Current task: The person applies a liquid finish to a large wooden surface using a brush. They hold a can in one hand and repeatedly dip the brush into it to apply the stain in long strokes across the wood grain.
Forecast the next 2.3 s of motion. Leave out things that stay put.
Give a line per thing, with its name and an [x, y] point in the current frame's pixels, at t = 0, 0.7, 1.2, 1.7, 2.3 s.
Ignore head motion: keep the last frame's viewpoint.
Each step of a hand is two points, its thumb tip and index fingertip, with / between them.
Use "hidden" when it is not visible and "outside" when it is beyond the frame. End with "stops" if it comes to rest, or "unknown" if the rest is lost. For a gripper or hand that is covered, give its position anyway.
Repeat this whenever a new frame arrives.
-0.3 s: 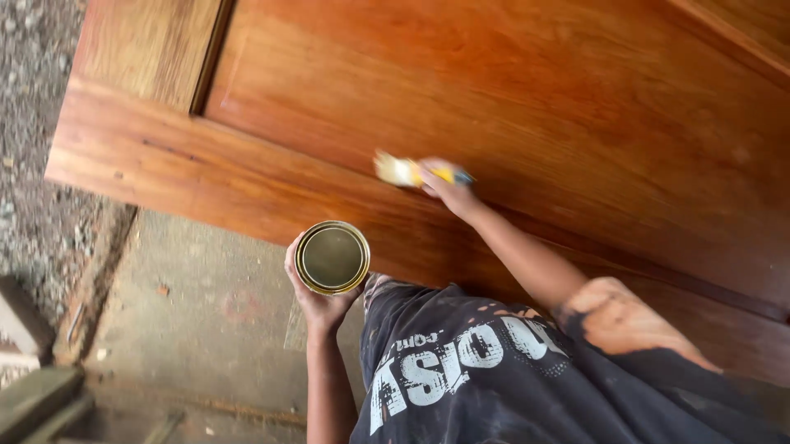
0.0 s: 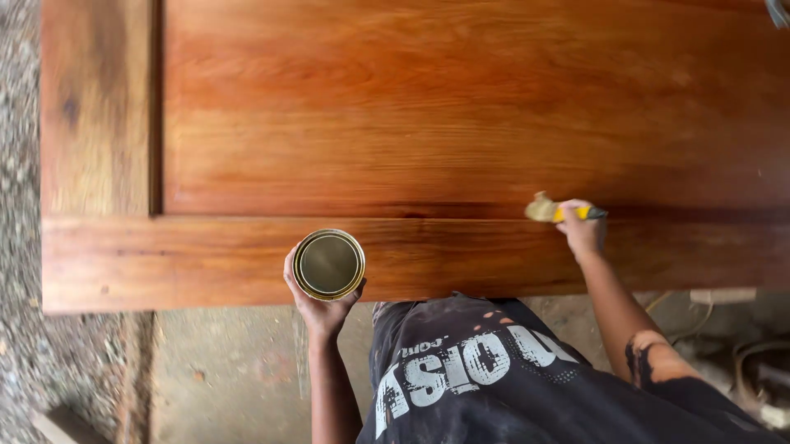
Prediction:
open metal can of wood finish: [328, 264] [515, 273] [730, 324] outside outside
yellow-handled paintbrush: [564, 212] [645, 244] outside outside outside
left hand: [367, 281]/[295, 250] [532, 303]/[499, 239] [724, 352]/[734, 296] [789, 306]/outside outside
right hand: [562, 205]/[562, 201] [653, 235]/[644, 226] outside outside outside

